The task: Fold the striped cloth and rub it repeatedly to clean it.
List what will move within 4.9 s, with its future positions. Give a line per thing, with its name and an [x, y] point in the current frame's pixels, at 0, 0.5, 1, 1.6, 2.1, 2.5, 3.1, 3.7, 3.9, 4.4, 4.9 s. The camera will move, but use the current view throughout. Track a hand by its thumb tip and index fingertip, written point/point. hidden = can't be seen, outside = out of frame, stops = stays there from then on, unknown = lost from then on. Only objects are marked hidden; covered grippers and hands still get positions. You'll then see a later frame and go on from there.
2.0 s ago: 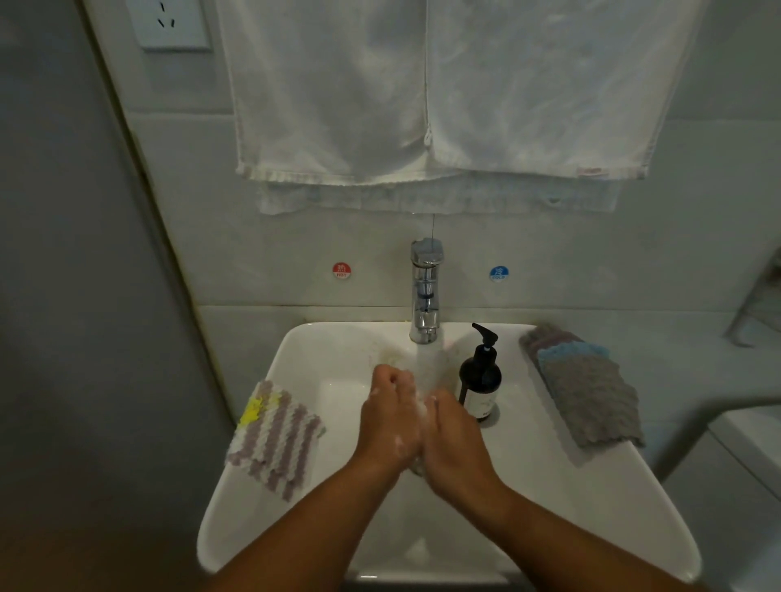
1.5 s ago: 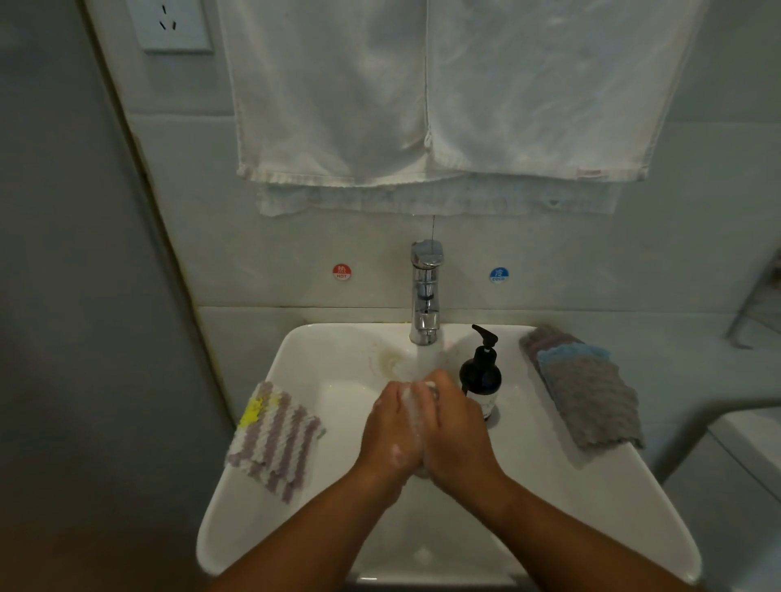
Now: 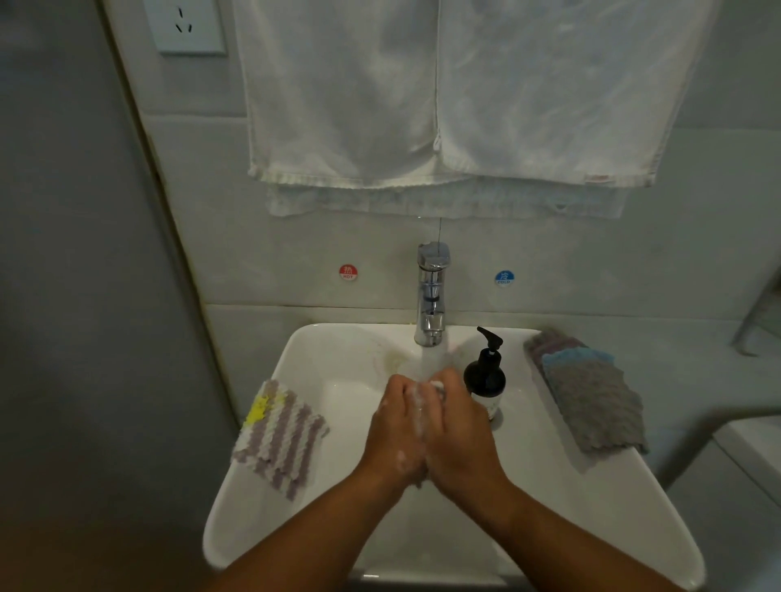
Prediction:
blue-gray and white striped cloth: [427, 405] [445, 410] [426, 436] [422, 434] [429, 437] [427, 406] [424, 402] [428, 400] [429, 400] [441, 405] [428, 412]
left hand: [430, 385]/[423, 389] [437, 388]/[438, 403] [416, 392]/[420, 406] [373, 420]/[369, 391] [425, 416]/[411, 392] [412, 393]/[413, 384] [415, 386]/[423, 396] [412, 373]/[423, 385] [426, 386]/[436, 396] [432, 387]/[438, 396] [410, 379]/[422, 391]
right hand: [426, 380]/[421, 390] [441, 381]/[436, 392] [447, 386]/[435, 389] [473, 411]/[467, 403] [425, 403]/[426, 398] [438, 410]/[436, 375] [429, 378]/[424, 385] [418, 398]/[414, 416] [433, 377]/[429, 391] [437, 386]/[435, 403] [416, 419]/[415, 428]

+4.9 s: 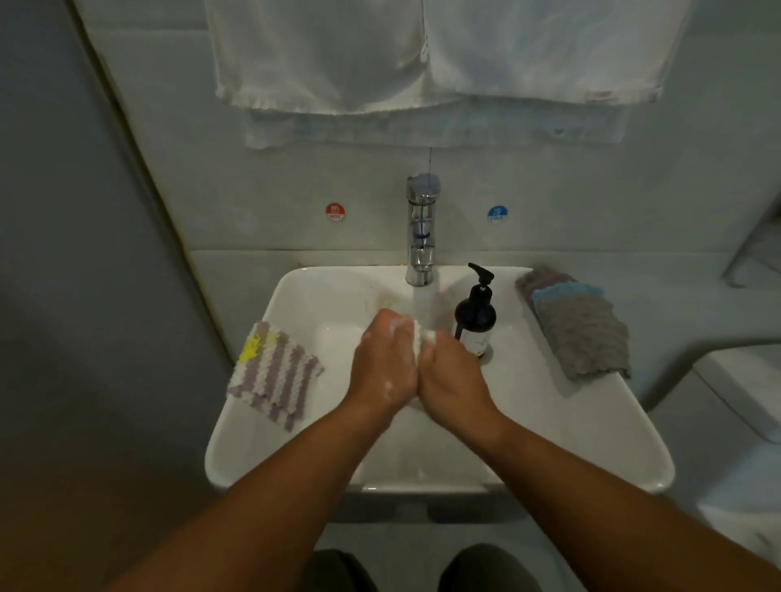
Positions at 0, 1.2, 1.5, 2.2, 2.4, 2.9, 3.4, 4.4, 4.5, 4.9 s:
left hand: [400, 312]/[412, 324] [413, 324]/[423, 339] [425, 331]/[435, 343] [420, 330]/[429, 345] [412, 320]/[421, 332] [390, 323]/[403, 323] [421, 336]/[432, 337] [405, 327]/[409, 339] [419, 335]/[424, 345] [424, 335]/[430, 348]
right hand: [407, 351]/[407, 360] [418, 350]/[414, 367] [433, 321]/[426, 338] [433, 318]/[426, 333] [420, 333]/[412, 360] [404, 339]/[401, 341] [433, 313]/[430, 320] [409, 335]/[406, 345] [429, 318]/[426, 329] [434, 317]/[431, 329]

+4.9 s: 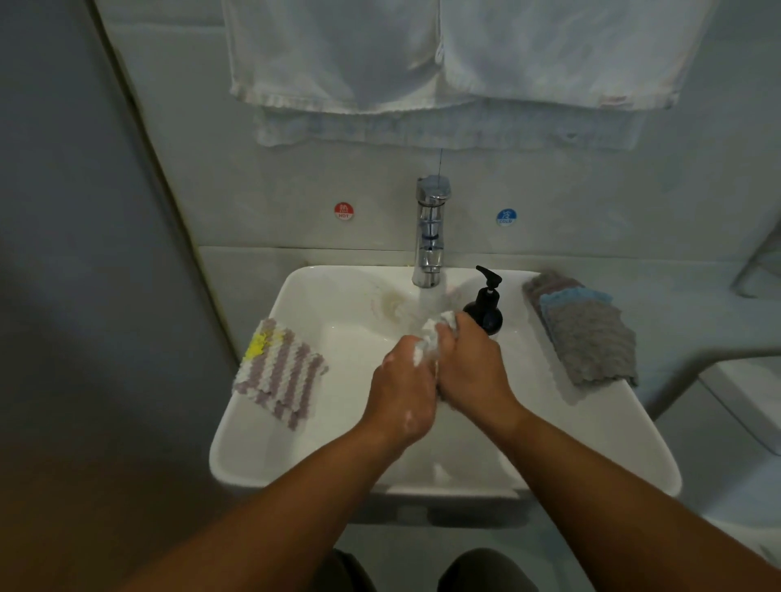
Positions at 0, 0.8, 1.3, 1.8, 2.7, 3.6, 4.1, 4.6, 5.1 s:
blue-gray and white striped cloth: [432, 339] [438, 344] [426, 354] [431, 358] [427, 354] [421, 345] [421, 343] [440, 349] [432, 351]
left hand: [430, 338]/[435, 350] [435, 338]/[438, 347] [415, 323]/[420, 327] [407, 350]/[405, 348] [400, 331]/[414, 318] [408, 313]/[410, 315] [412, 322]/[413, 323] [437, 323]/[442, 336] [425, 327]/[434, 338]
right hand: [441, 320]/[437, 332] [448, 324]/[442, 334] [435, 334]/[426, 348] [443, 320]/[440, 323] [433, 330]/[431, 320] [426, 327]/[420, 322] [428, 321]/[424, 329] [440, 320]/[440, 333] [425, 334]/[423, 345]

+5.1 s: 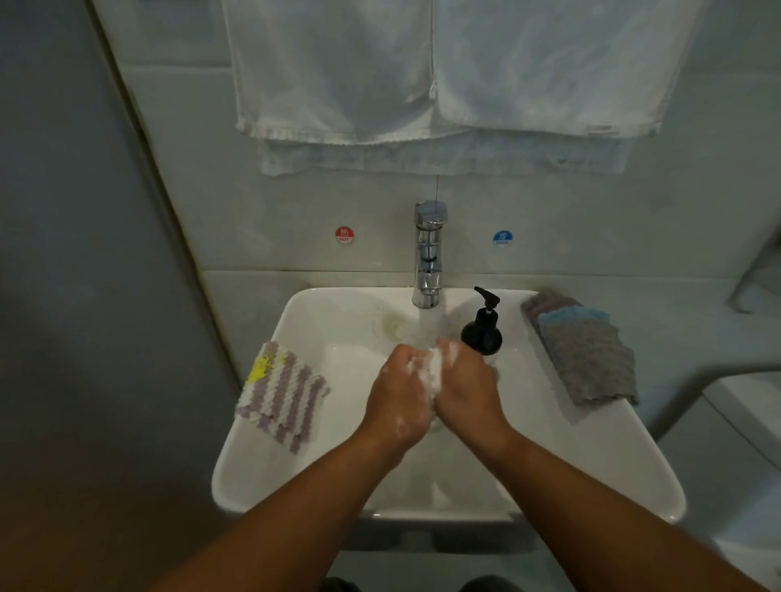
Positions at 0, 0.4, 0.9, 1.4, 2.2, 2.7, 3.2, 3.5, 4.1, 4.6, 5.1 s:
blue-gray and white striped cloth: [433, 372] [430, 373] [413, 372] [434, 371] [432, 372] [441, 374] [428, 369] [439, 378] [414, 367] [417, 366] [440, 375]
left hand: [426, 349]/[435, 359] [425, 347]/[429, 354] [413, 352]/[420, 354] [427, 355]/[433, 357] [425, 359]/[437, 362] [423, 360]/[440, 368] [412, 350]/[426, 352] [423, 357]/[439, 368] [399, 348]/[412, 349] [405, 341]/[422, 350] [434, 351]/[449, 367]
right hand: [425, 355]/[424, 366] [424, 360]/[428, 370] [407, 382]/[412, 373] [438, 345]/[438, 352] [437, 352]/[439, 354] [437, 364]/[445, 365] [420, 367]/[429, 363] [436, 358]/[443, 359] [406, 379]/[414, 371] [415, 367]/[419, 364] [449, 330]/[447, 352]

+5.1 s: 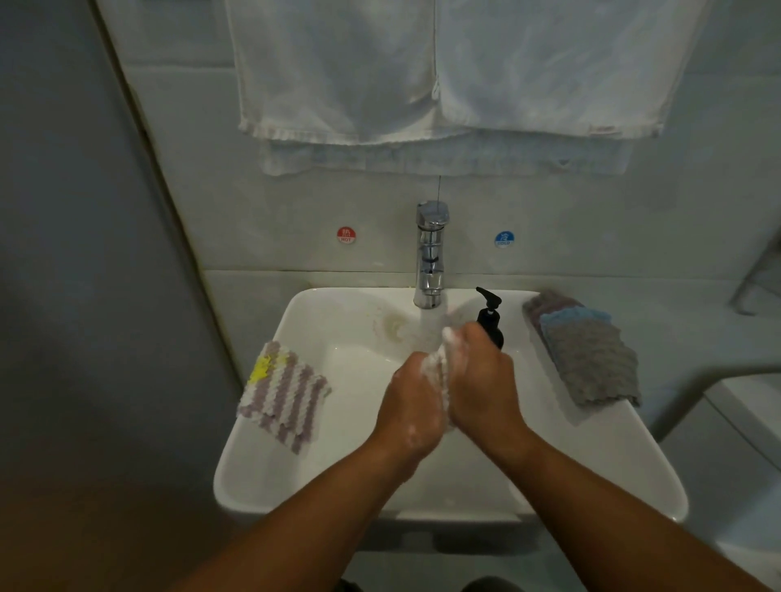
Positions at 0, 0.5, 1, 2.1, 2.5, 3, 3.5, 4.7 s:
blue-gray and white striped cloth: [442, 375] [448, 378] [433, 379] [420, 369] [420, 377] [419, 367] [435, 370] [432, 379]
left hand: [435, 351]/[450, 367] [437, 349]/[448, 354] [424, 369]/[421, 348] [410, 371]/[415, 350] [394, 348]/[399, 332] [405, 333]/[411, 336] [428, 356]/[435, 360] [433, 353]/[433, 351]
right hand: [450, 330]/[449, 352] [447, 346]/[456, 354] [448, 352]/[447, 354] [443, 349]/[425, 357] [422, 367]/[429, 353] [430, 341]/[420, 359] [442, 331]/[432, 354] [447, 340]/[446, 332]

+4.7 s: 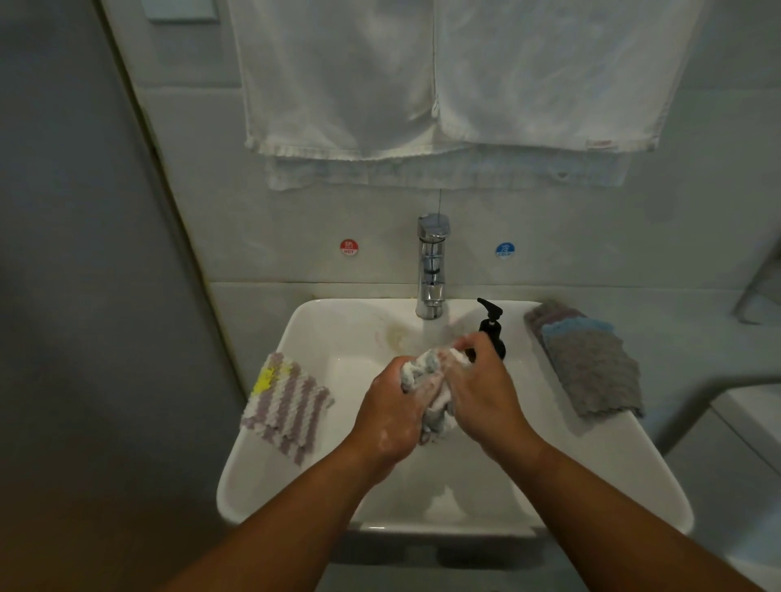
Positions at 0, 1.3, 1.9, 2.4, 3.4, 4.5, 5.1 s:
blue-gray and white striped cloth: [433, 391] [410, 382] [438, 390] [431, 393] [440, 381] [428, 381] [426, 357]
left hand: [434, 364]/[435, 363] [404, 358]/[409, 361] [433, 397]/[422, 365] [414, 366]/[421, 361] [437, 371]/[446, 377] [420, 351]/[413, 355] [426, 345]/[427, 334]
right hand: [448, 351]/[447, 344] [406, 412]/[400, 386] [408, 376]/[421, 357] [421, 358]/[427, 363] [440, 349]/[438, 362] [440, 359]/[431, 337] [440, 279]/[452, 251]

